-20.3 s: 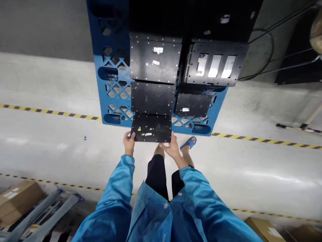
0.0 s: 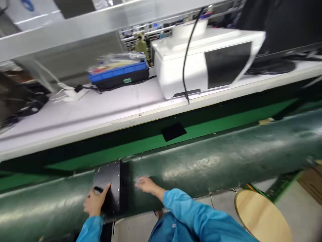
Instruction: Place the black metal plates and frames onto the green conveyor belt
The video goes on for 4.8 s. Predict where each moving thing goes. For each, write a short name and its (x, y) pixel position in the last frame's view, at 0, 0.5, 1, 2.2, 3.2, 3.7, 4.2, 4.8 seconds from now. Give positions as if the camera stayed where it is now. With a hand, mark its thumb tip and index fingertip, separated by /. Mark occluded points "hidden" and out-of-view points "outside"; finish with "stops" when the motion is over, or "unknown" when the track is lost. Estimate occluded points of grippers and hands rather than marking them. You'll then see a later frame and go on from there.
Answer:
black metal plate with screws: (107, 186) (109, 184) (111, 181) (142, 172) (144, 173) (136, 175) (111, 183) (112, 182)
black metal frame with three windows: (124, 187) hidden hidden hidden hidden (165, 174) (163, 172) (163, 172)
glossy black sheet: (174, 132) (174, 132) (174, 132) (174, 132) (174, 132) (174, 132) (174, 132) (146, 144)

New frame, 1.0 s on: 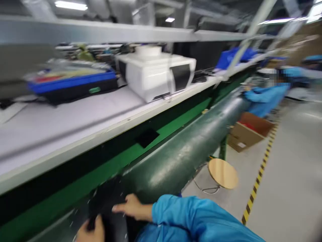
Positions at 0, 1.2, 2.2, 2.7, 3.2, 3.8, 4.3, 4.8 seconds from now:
black metal plate with screws: (105, 212) (140, 179) (141, 180) (134, 186) (102, 218) (106, 213) stops
black metal frame with three windows: hidden hidden hidden (161, 170) (156, 172) (156, 173) (157, 173) (154, 168)
glossy black sheet: (147, 137) (147, 137) (147, 137) (147, 137) (147, 137) (126, 156) (121, 150) (151, 185)
left hand: (100, 212)/(92, 215) (140, 181)/(142, 184) (134, 189)/(137, 189) (118, 196)/(123, 194) (74, 234)/(76, 237) (121, 157)/(115, 151) (114, 152)/(113, 152) (146, 174)/(143, 179)
right hand: (111, 212)/(117, 210) (131, 177)/(137, 171) unknown

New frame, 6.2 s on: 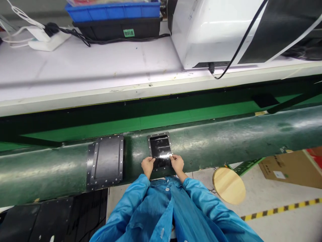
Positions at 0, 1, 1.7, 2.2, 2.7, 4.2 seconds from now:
black metal plate with screws: (108, 160) (108, 160) (104, 162) (158, 157) (161, 153) (202, 145)
black metal plate and frame stack: (91, 166) (91, 166) (91, 166) (91, 166) (91, 166) (104, 163)
left hand: (154, 160)/(152, 159) (141, 155)/(141, 153) (113, 164)/(109, 155) (149, 155)/(147, 153) (149, 154)/(149, 153) (120, 166)/(112, 160)
right hand: (171, 156)/(172, 156) (166, 146)/(170, 150) (164, 150)/(165, 153) (169, 151)/(168, 154) (173, 151)/(172, 152) (191, 138)/(192, 137)

